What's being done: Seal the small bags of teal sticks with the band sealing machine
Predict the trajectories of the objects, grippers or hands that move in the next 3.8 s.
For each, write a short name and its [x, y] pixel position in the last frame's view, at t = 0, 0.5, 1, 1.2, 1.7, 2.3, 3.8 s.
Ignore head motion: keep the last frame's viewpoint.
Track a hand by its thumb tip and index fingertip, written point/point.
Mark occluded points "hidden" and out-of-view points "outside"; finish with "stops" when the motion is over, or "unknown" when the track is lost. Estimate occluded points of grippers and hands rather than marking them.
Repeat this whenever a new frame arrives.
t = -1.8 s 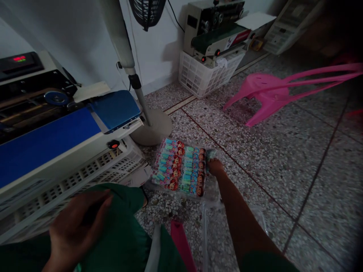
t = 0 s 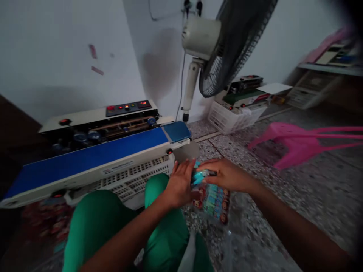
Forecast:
bunch of small bags of teal sticks: [200, 176] [114, 140] [95, 134] [97, 137] [97, 141] [111, 139] [116, 139]
small bag of teal sticks: hidden hidden [109, 123] [112, 125] [117, 113] [149, 122] [23, 151]
small bag of teal sticks: hidden hidden hidden hidden [110, 131] [124, 132] [152, 129]
left hand: [199, 194]/[195, 161] [124, 149]/[125, 144] [106, 138]/[106, 136] [108, 139]/[109, 139] [109, 142]/[112, 141] [121, 141]/[125, 142] [125, 142]/[128, 143]
right hand: [206, 179]/[196, 172] [131, 134]/[127, 132] [112, 127]/[109, 128] [113, 130]/[116, 128] [141, 118]/[141, 119] [162, 124]/[163, 126] [156, 126]/[158, 128]

